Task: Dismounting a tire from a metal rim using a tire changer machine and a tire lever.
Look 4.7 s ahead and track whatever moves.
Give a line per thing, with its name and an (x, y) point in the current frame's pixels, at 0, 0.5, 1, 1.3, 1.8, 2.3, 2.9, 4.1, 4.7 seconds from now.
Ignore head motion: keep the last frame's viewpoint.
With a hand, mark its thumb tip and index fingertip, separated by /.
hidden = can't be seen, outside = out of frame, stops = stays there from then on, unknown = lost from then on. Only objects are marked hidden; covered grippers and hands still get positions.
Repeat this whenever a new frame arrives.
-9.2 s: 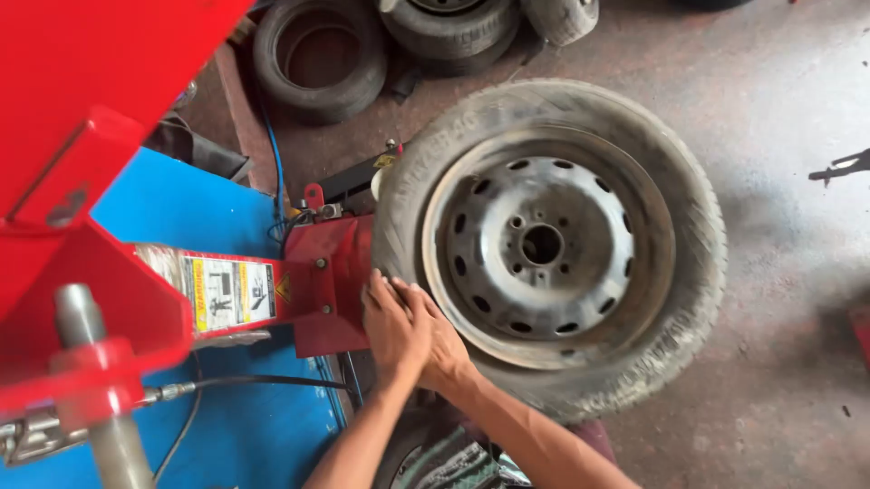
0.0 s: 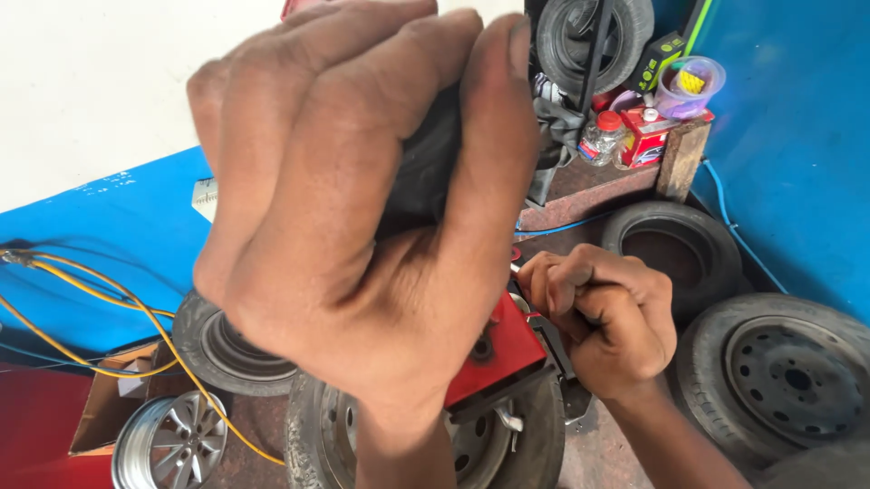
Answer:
worn tire on steel rim: (424, 432) (424, 432) (424, 432) (424, 432) (424, 432) (424, 432) (416, 392) (416, 398) (414, 348)
red tire changer swing arm: (483, 333) (499, 259) (512, 202) stops
spring-loaded shaft with demount head: (500, 405) (489, 389) (478, 373) stops
black adjustment knob: hidden hidden hidden hidden (284, 158) (237, 137) (243, 151) hidden hidden
chrome locking handle with black grip: (544, 283) hidden hidden hidden hidden (563, 122) (563, 122) hidden hidden
right hand: (588, 306)/(565, 312) (477, 102)/(479, 134) (585, 348)/(583, 363) (577, 462)/(572, 465) (696, 386)/(676, 370) outside (553, 432)/(543, 417) (530, 458)/(526, 444) (527, 470)/(526, 475)

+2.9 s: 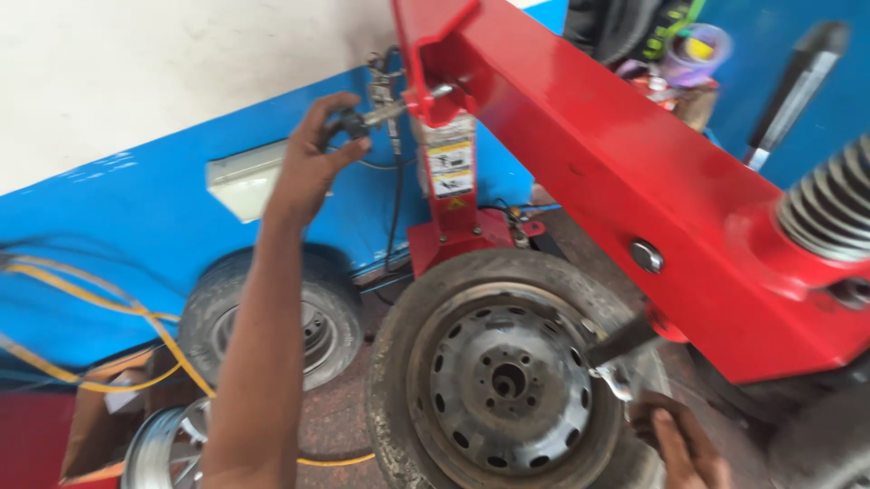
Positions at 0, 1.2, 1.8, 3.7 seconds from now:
worn tire on steel rim: (514, 380) (516, 387) (495, 334) (548, 362)
left hand: (368, 140)/(349, 96) (345, 172)/(331, 154) outside/(590, 475) outside/(710, 476)
right hand: (667, 416)/(648, 400) (647, 442)/(632, 429) (584, 449)/(580, 454) unknown

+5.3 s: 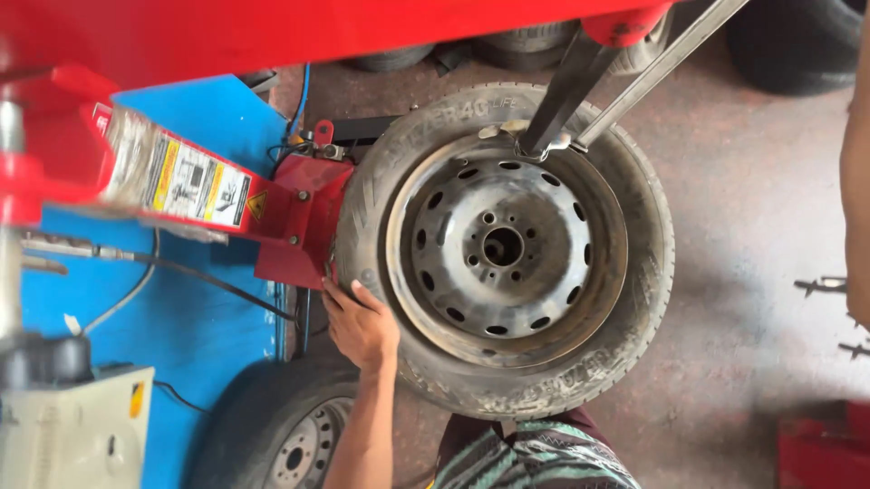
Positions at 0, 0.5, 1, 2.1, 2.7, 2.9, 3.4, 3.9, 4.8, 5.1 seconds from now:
worn tire on steel rim: (503, 250) (477, 256) (474, 244) (534, 225) (554, 215) (555, 214) (544, 216) (530, 231) (527, 226) (535, 221)
long steel tire lever: hidden hidden (577, 169) (562, 216) (562, 212) (569, 213) (563, 225) (536, 247) (488, 247) (487, 235)
left hand: (354, 286)/(323, 281) (338, 300)/(304, 297) (339, 279)/(304, 269) (582, 331)/(554, 272) (583, 314)/(543, 270) (586, 312)/(546, 269) (560, 330)/(526, 279) (500, 344)/(481, 288) (447, 276)/(430, 219) (435, 223)/(404, 178)

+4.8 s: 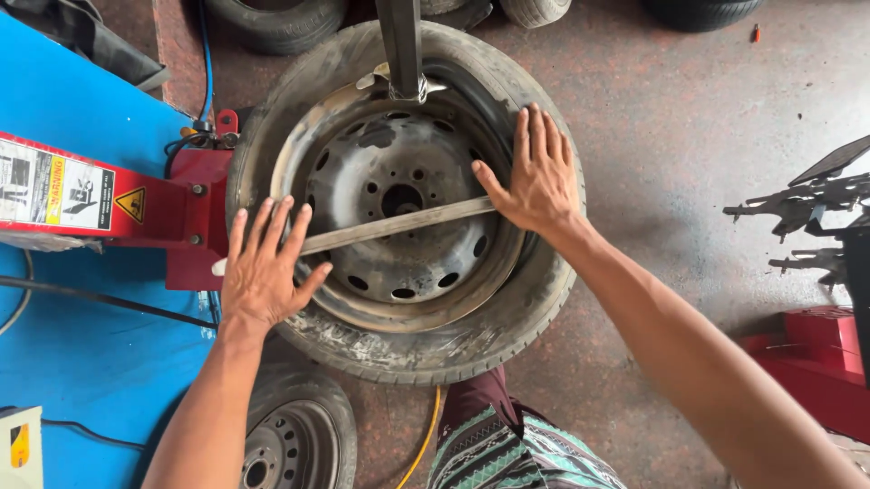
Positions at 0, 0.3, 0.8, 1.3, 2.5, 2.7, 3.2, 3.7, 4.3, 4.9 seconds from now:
worn tire on steel rim: (404, 202) (410, 197) (407, 205) (414, 198) (438, 186) (441, 186) (452, 208) (437, 205) (415, 208) (421, 215)
long steel tire lever: (374, 230) (375, 217) (363, 222) (354, 225) (376, 166) (381, 160) (386, 142) (370, 145) (455, 18) (568, 65)
left hand: (330, 262)/(307, 203) (314, 207)/(276, 161) (301, 178)/(256, 150) (290, 160)/(250, 136) (405, 188)/(370, 160) (407, 185)/(374, 154) (419, 195)/(386, 159) (424, 240)/(369, 246) (293, 364)/(308, 355) (288, 349)/(315, 318)
right hand: (481, 159)/(528, 106) (490, 124)/(516, 77) (489, 163)/(525, 111) (493, 134)/(525, 78) (500, 198)/(562, 150) (529, 175)/(568, 116) (427, 29)/outside (389, 114)/(351, 95) (489, 11)/outside (605, 105)/(617, 105)

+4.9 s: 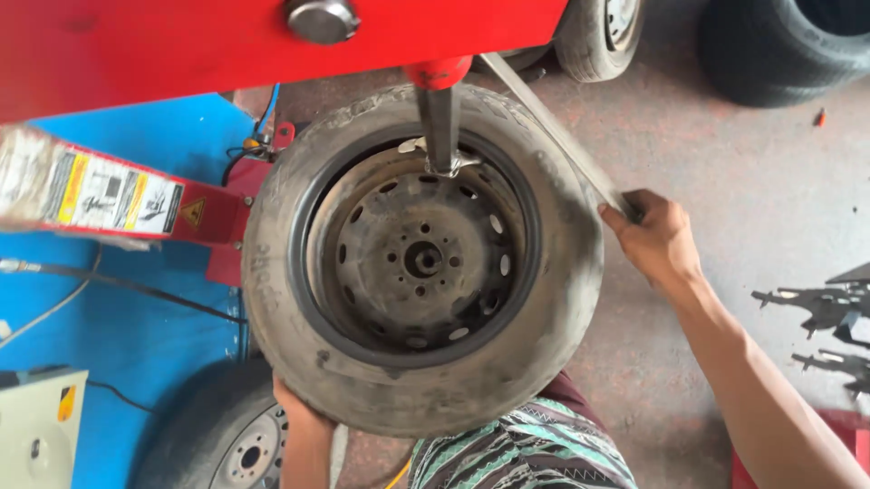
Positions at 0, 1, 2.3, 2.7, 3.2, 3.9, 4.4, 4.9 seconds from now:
worn tire on steel rim: (424, 258) (414, 242) (495, 209) (495, 209) (495, 209) (418, 273) (420, 288) (418, 279)
long steel tire lever: (578, 160) (644, 221) (622, 41) (601, 23) (585, 83) (544, 100) (545, 112) (566, 149)
left hand: (280, 359)/(311, 332) (285, 380)/(315, 349) (654, 41)/(609, 68) (639, 30)/(600, 74) (576, 136)/(554, 144) (309, 226)/(321, 221) (258, 229)/(306, 218) (261, 219)/(301, 206)
right hand: (603, 205)/(617, 204) (680, 273)/(647, 241) unknown

